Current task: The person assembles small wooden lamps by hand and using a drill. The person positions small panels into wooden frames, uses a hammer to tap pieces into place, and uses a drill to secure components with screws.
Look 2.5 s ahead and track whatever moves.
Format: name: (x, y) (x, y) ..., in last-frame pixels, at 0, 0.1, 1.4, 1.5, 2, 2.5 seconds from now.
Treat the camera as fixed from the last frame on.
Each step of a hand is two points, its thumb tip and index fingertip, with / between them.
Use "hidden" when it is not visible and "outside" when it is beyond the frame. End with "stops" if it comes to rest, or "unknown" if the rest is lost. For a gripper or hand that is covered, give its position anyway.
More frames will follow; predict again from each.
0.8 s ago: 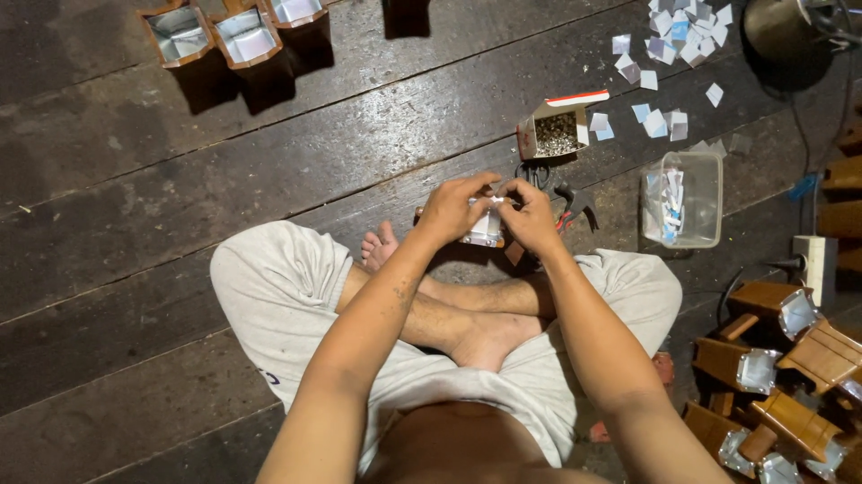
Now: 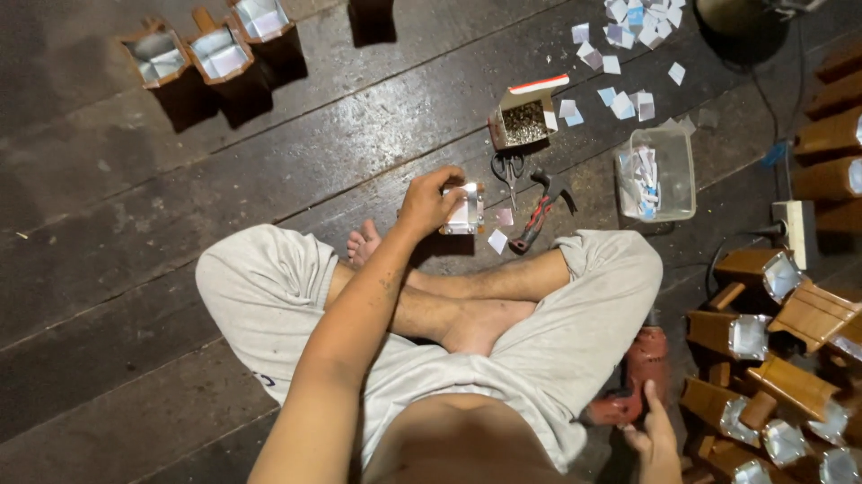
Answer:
red electric drill: (644, 376) (644, 376) (572, 210) (542, 193) (517, 180) (509, 181)
right hand: (650, 375)/(637, 387) (660, 376)/(636, 390) (619, 255)/(656, 178) (592, 234)/(622, 159) (572, 219)/(590, 148) (572, 219)/(586, 146)

